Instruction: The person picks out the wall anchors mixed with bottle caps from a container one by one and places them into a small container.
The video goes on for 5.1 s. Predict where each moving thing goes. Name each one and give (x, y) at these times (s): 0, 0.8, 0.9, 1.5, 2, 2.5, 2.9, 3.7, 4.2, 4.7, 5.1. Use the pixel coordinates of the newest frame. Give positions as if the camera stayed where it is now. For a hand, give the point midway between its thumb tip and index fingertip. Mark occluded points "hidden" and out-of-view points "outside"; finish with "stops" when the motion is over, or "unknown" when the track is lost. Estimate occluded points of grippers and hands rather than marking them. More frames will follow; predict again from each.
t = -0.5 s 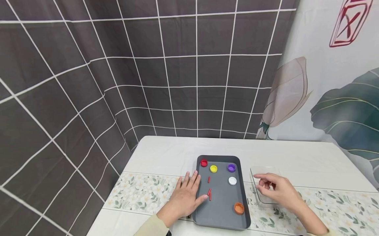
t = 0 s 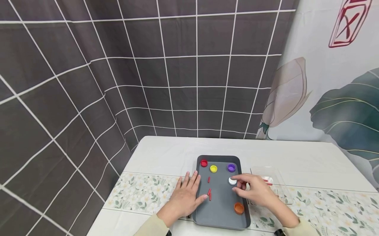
red wall anchor: (210, 197) (210, 197) (210, 197) (210, 197) (210, 197) (211, 195) (211, 196) (215, 194) (243, 183) (266, 182) (274, 181)
right hand: (235, 187) (217, 196) (216, 196) (213, 200) (212, 200) (213, 199) (215, 199) (219, 198) (246, 186) (271, 184) (279, 183)

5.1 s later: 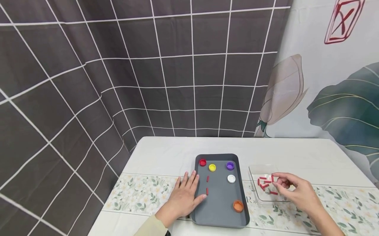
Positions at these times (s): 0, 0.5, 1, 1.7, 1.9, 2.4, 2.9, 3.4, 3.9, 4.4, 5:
red wall anchor: (272, 178) hidden hidden (269, 189) stops
right hand: (277, 180) (271, 178) (248, 178) (222, 185) (218, 187) (212, 191) (210, 193) (212, 195) (210, 197) (209, 198) (211, 196)

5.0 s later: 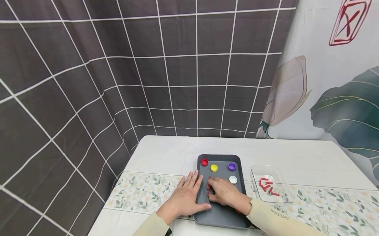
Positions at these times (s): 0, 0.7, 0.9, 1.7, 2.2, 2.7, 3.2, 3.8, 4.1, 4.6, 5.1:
red wall anchor: (208, 193) (209, 192) (209, 192) (220, 182) (243, 177) (265, 176) (269, 182) stops
right hand: (212, 195) (211, 194) (212, 195) (224, 186) (247, 180) (270, 177) (275, 177) (243, 174) (225, 179) (212, 184) (212, 185)

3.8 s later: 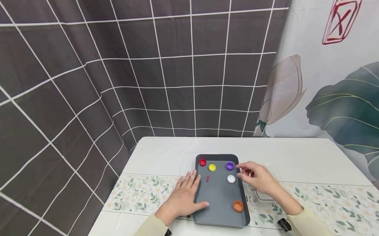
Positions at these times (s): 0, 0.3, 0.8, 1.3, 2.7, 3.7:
right hand: (240, 173) (222, 179) (211, 184) (210, 185) (216, 182) unknown

